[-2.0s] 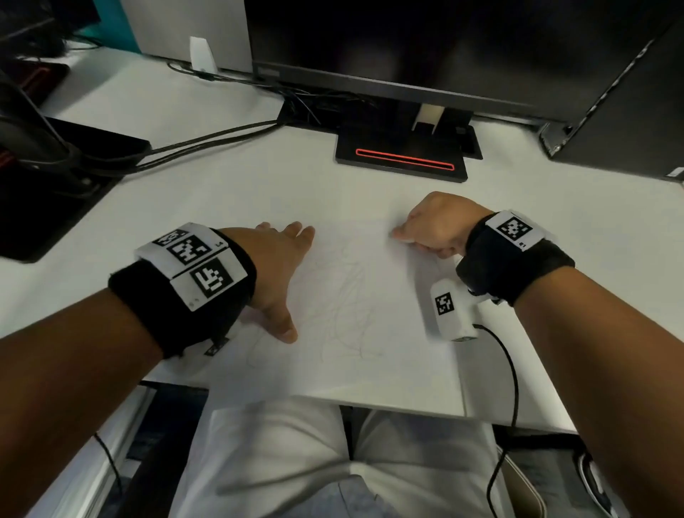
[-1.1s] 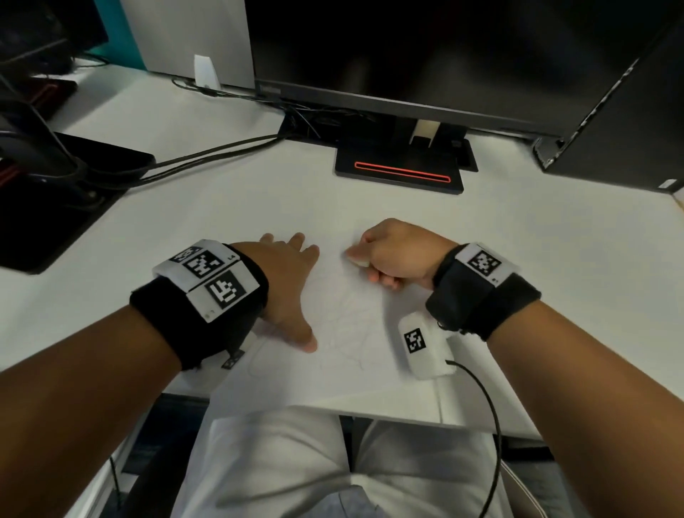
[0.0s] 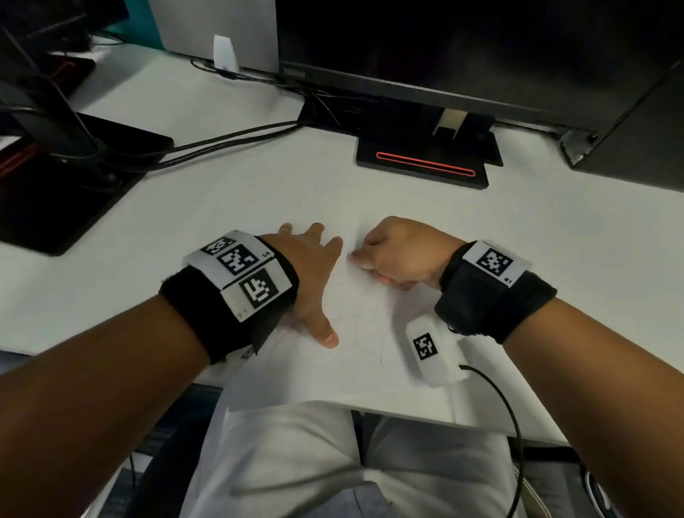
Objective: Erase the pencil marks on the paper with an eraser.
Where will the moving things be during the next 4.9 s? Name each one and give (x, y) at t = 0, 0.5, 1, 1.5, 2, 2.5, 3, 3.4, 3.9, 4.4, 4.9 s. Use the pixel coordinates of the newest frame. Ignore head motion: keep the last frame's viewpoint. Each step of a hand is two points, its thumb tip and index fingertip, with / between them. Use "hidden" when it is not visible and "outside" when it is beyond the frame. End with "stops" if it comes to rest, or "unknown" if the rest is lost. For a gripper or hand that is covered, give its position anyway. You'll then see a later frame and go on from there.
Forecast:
left hand: (332, 345)/(334, 242) (332, 346)/(336, 240) (333, 345)/(335, 242) (333, 344)/(336, 237) (332, 344)/(336, 236) (332, 344)/(336, 236) (331, 349)/(348, 241) (351, 311)/(373, 249) (353, 311)/(388, 230) stops
right hand: (362, 256)/(375, 273) (377, 245)/(390, 266) (384, 242)/(394, 263) (379, 254)/(397, 275) (381, 264)/(400, 284) (375, 269)/(398, 292) (410, 243)/(431, 268) (401, 265)/(412, 276) (398, 252)/(412, 281) (376, 279)/(398, 306) (404, 264)/(427, 287)

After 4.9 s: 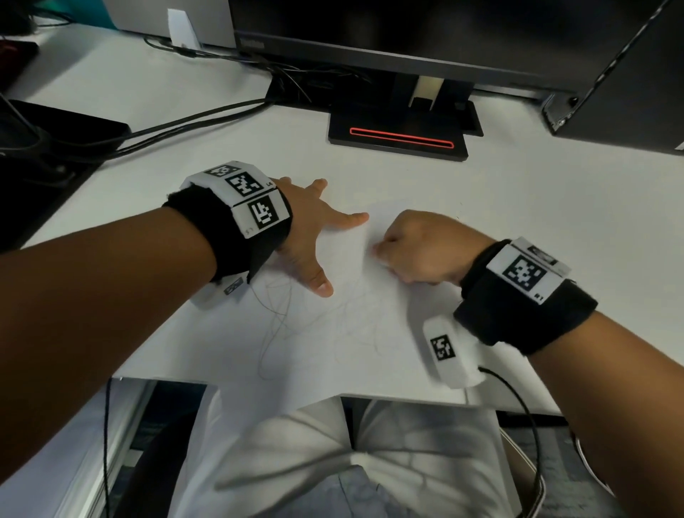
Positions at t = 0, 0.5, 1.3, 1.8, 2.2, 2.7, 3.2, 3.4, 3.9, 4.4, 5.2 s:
left hand: (331, 298)/(363, 209) (332, 296)/(364, 209) (334, 297)/(365, 209) (334, 295)/(362, 208) (333, 296)/(364, 209) (332, 294)/(363, 207) (333, 296)/(363, 207) (333, 294)/(361, 207) (332, 297)/(361, 207) (326, 354)/(384, 252) (327, 355)/(383, 252)
right hand: (380, 243)/(404, 266) (367, 267)/(395, 289) (362, 281)/(395, 304) (369, 283)/(403, 307) (381, 289)/(414, 311) (366, 293)/(403, 315) (374, 300)/(409, 324) (387, 287)/(420, 313) (376, 305)/(417, 328) (396, 290)/(430, 319) (384, 304)/(419, 334)

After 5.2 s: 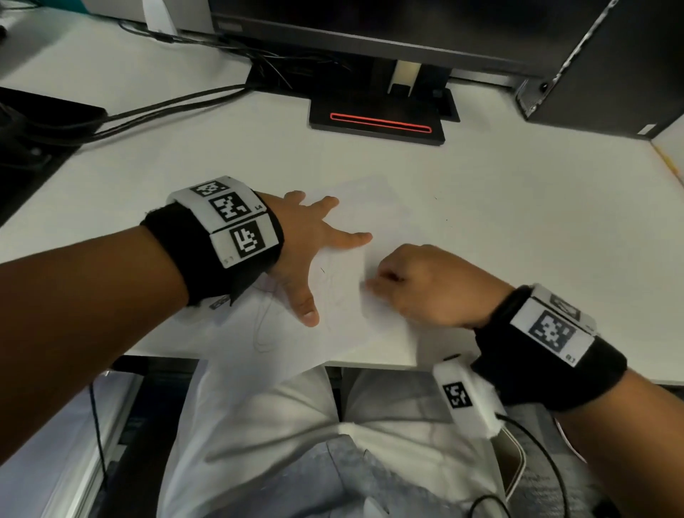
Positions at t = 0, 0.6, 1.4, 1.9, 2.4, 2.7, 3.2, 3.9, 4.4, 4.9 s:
white paper sheet with pencil scribbles: (310, 283) (309, 283) (311, 283) (311, 282) (313, 281) (311, 286) (323, 278) (339, 277) stops
small white eraser: hidden hidden hidden hidden hidden (344, 313) (339, 282) (479, 181) (420, 173) (456, 167)
left hand: (311, 327)/(364, 230) (312, 329)/(363, 230) (312, 328)/(361, 229) (313, 327)/(360, 228) (315, 327)/(360, 228) (306, 331)/(353, 220) (284, 339)/(326, 192) (294, 318)/(305, 209) (297, 317)/(298, 193) (296, 318)/(297, 189)
right hand: (365, 278)/(399, 304) (374, 283)/(404, 310) (380, 303)/(410, 328) (396, 286)/(427, 310) (412, 280)/(441, 303) (328, 303)/(330, 326) (337, 269)/(315, 300) (482, 177)/(471, 183) (420, 169)/(401, 170) (460, 168)/(446, 168)

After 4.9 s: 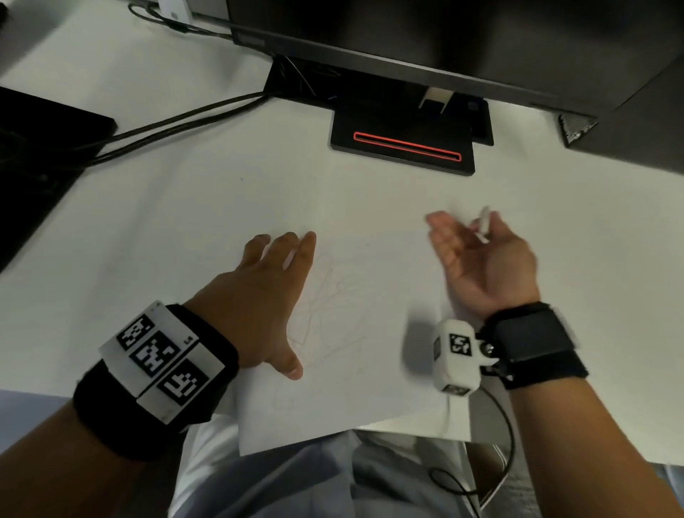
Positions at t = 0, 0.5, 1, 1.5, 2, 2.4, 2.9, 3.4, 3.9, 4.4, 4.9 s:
small white eraser: (484, 221) (401, 224) hidden hidden hidden hidden hidden hidden hidden hidden hidden
left hand: (302, 377)/(313, 236) (319, 354)/(309, 264) (320, 354)/(311, 254) (320, 353)/(310, 254) (322, 353)/(310, 255) (323, 355)/(310, 254) (321, 353)/(308, 256) (323, 353)/(307, 257) (325, 353)/(309, 253) (325, 351)/(307, 253) (326, 353)/(303, 260)
right hand: (487, 217)/(473, 226) (403, 215)/(374, 227) (354, 247)/(372, 278) (333, 264)/(360, 292) (345, 251)/(367, 280) (349, 258)/(374, 287) (328, 284)/(358, 311) (340, 273)/(369, 300) (356, 262)/(385, 289) (345, 281)/(378, 308) (350, 281)/(381, 308)

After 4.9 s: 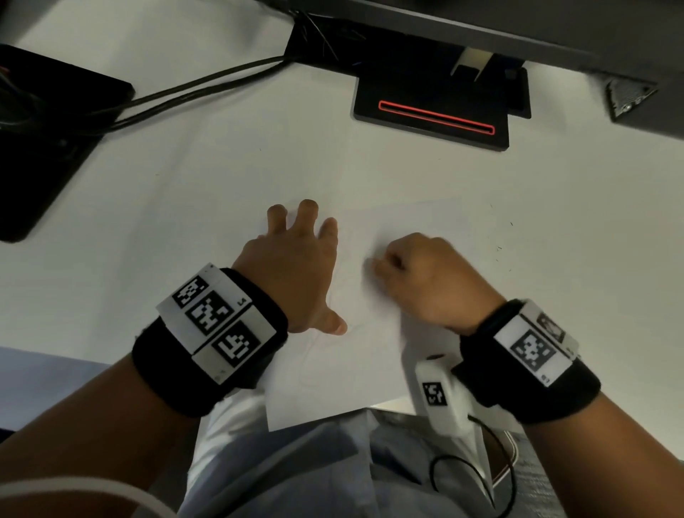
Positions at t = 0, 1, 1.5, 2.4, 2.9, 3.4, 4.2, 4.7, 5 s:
left hand: (344, 331)/(323, 235) (347, 329)/(323, 232) (350, 327)/(323, 229) (355, 322)/(321, 229) (355, 322)/(320, 230) (355, 321)/(317, 229) (357, 320)/(320, 221) stops
right hand: (370, 258)/(403, 287) (369, 275)/(404, 303) (400, 253)/(433, 283) (402, 262)/(437, 293) (371, 304)/(402, 336) (397, 278)/(426, 310) (385, 297)/(418, 328) (378, 316)/(409, 345) (378, 317)/(410, 348)

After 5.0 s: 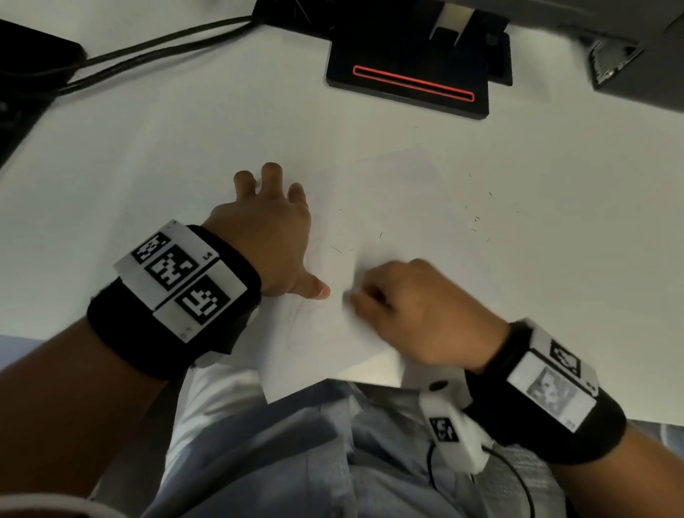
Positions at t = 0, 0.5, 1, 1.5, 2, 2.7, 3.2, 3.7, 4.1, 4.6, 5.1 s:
white paper sheet with pencil scribbles: (349, 270) (351, 270) (350, 271) (351, 270) (350, 269) (345, 267) (348, 272) (346, 273) (347, 274) (331, 269) (334, 266)
small white eraser: hidden hidden hidden hidden hidden (409, 232) (414, 186) (505, 150) (517, 158) (478, 165) (386, 268)
left hand: (328, 293)/(290, 194) (331, 291)/(289, 198) (329, 292)/(290, 195) (330, 293)/(289, 197) (329, 292)/(287, 199) (296, 324)/(288, 197) (282, 319)/(292, 189) (280, 319)/(281, 184) (277, 321)/(285, 184) (258, 318)/(269, 177) (306, 321)/(363, 229)
right hand: (351, 287)/(384, 319) (383, 258)/(411, 289) (362, 291)/(397, 315) (362, 290)/(396, 313) (397, 272)/(435, 296) (399, 223)/(384, 255) (408, 177)/(384, 201) (505, 143)/(490, 160) (521, 154)/(504, 165) (477, 157)/(455, 166) (381, 270)/(400, 271)

